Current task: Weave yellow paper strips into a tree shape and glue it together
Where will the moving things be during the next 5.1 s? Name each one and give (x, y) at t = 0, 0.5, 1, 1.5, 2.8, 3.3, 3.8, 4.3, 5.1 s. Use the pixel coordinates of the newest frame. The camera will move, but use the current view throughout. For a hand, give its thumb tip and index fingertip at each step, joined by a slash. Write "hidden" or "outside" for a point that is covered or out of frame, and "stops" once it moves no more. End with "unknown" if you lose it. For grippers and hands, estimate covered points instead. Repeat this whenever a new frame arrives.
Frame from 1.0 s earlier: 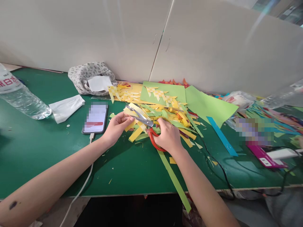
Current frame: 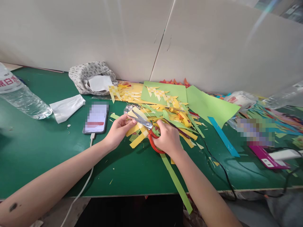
red-handled scissors: (150, 129) (150, 128) (150, 129) (150, 129) (152, 127) (169, 118) (163, 121) (167, 119) (172, 118)
woven yellow paper piece: (139, 126) (140, 127) (141, 128) (141, 128) (140, 125) (143, 129) (149, 141) (151, 139) (140, 122)
left hand: (137, 120)/(137, 119) (137, 120)/(135, 124) (138, 121)/(136, 124) (139, 123)/(137, 126) (137, 119)/(134, 122) (139, 121)/(134, 123) (146, 135)/(141, 132) (130, 116)/(127, 105) (138, 121)/(137, 117)
right hand: (149, 133)/(156, 129) (149, 132)/(156, 132) (150, 132)/(156, 132) (150, 133)/(155, 131) (150, 132)/(156, 130) (155, 120)/(160, 123) (150, 129)/(157, 125) (152, 127)/(161, 124) (154, 124)/(163, 122)

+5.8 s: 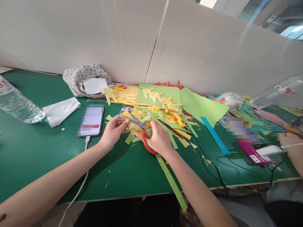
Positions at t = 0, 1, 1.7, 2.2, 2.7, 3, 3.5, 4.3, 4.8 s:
red-handled scissors: (144, 129) (144, 130) (144, 130) (152, 123) (142, 129) stops
woven yellow paper piece: (133, 125) (134, 128) (134, 128) (131, 125) (130, 131) (128, 128) stops
left hand: (132, 120)/(128, 121) (132, 120)/(129, 123) (132, 122)/(131, 124) (125, 115)/(123, 120) (135, 126)/(130, 121) (131, 119)/(130, 121) stops
right hand: (138, 134)/(148, 129) (139, 135)/(149, 134) (139, 134)/(149, 134) (143, 127)/(153, 129) (138, 133)/(147, 130) (139, 132)/(148, 127) (139, 132)/(147, 128) (139, 133)/(147, 130) (139, 132)/(150, 136)

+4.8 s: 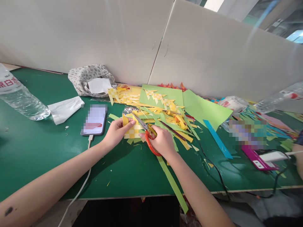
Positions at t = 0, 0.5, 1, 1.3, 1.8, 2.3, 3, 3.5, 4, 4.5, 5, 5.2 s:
red-handled scissors: (146, 129) (146, 129) (155, 124) (145, 129) (153, 125) (164, 122) (157, 125) (178, 120) (167, 121) (145, 129) stops
woven yellow paper piece: (133, 129) (134, 132) (130, 128) (130, 127) (129, 124) (142, 121) (136, 124) (158, 111) (145, 118) (120, 100) (130, 106) (130, 108)
left hand: (135, 121)/(135, 124) (138, 125)/(137, 129) (133, 119)/(131, 121) (133, 119)/(130, 120) (134, 122)/(132, 121) (134, 123)/(135, 112) (141, 128)/(141, 129) (134, 129)/(136, 111) (140, 128)/(137, 128) (125, 113)/(122, 114) (133, 120)/(131, 121) (133, 121)/(132, 122)
right hand: (141, 133)/(152, 137) (140, 134)/(149, 134) (147, 128)/(155, 129) (140, 133)/(150, 133) (144, 128)/(152, 132) (148, 126)/(156, 125) (143, 131)/(148, 127) (160, 120)/(165, 119) (151, 124)/(155, 124) (141, 134)/(150, 133) stops

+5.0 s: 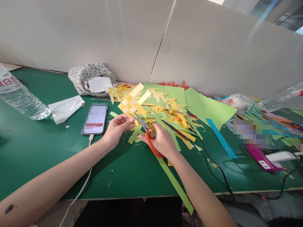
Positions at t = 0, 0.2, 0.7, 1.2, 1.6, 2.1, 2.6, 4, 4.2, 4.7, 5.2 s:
red-handled scissors: (147, 129) (147, 130) (147, 129) (148, 130) (147, 130) (148, 130) (148, 130) (151, 126) (151, 126) (163, 121) (155, 128)
woven yellow paper piece: (130, 105) (131, 107) (131, 105) (132, 105) (131, 106) (132, 106) (132, 107) (125, 103) (125, 102) (139, 116) (134, 126)
left hand: (134, 119)/(132, 121) (134, 120)/(132, 122) (135, 120)/(133, 121) (134, 119)/(133, 122) (134, 118)/(131, 121) (134, 119)/(132, 122) (134, 120)/(133, 121) (128, 114)/(128, 116) (128, 113)/(128, 116) (139, 127)/(137, 129) (140, 127)/(139, 125)
right hand: (141, 135)/(150, 131) (141, 135)/(149, 131) (141, 136)/(150, 133) (141, 136)/(153, 136) (141, 136)/(154, 137) (141, 137)/(153, 136) (141, 137)/(153, 137) (145, 132)/(154, 133) (146, 131)/(156, 132) (151, 126)/(157, 125) (145, 136)/(150, 132)

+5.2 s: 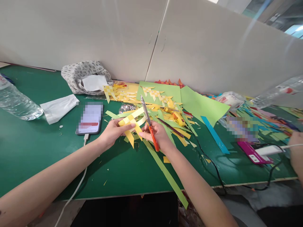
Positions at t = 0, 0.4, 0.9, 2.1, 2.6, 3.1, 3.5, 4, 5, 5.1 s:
red-handled scissors: (150, 125) (157, 119) (153, 127) (159, 122) (160, 121) (146, 127) stops
woven yellow paper piece: (130, 124) (132, 126) (134, 150) (142, 144) (138, 129) (133, 124) (133, 126) (133, 127) (132, 121) (132, 121)
left hand: (136, 125)/(135, 123) (135, 124)/(135, 123) (140, 141)/(143, 131) (135, 123)/(141, 131) (136, 125)/(134, 124) (133, 120)/(129, 121) (133, 123)/(131, 121) (133, 123)/(130, 120) (129, 118)/(125, 116) (129, 118)/(125, 118)
right hand: (140, 133)/(146, 130) (145, 128)/(152, 125) (145, 140)/(148, 133) (147, 133)/(152, 128) (149, 125)/(158, 122) (142, 131)/(151, 125) (141, 133)/(150, 126) (140, 132)/(150, 125) stops

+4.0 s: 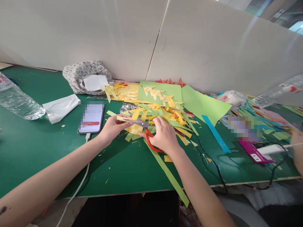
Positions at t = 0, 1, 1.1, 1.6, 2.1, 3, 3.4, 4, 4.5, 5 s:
left hand: (134, 122)/(131, 120) (130, 117)/(126, 116) (130, 117)/(126, 117) (130, 118)/(127, 117) (133, 120)/(133, 118) (133, 121)/(132, 122) (133, 121)/(131, 123) (133, 121)/(132, 123) (133, 121)/(131, 122) (132, 116)/(129, 117)
right hand: (141, 132)/(151, 125) (141, 130)/(151, 126) (140, 130)/(151, 126) (140, 130)/(150, 127) (141, 130)/(150, 126) (142, 131)/(151, 127) (143, 131)/(151, 128) (143, 131)/(151, 130) stops

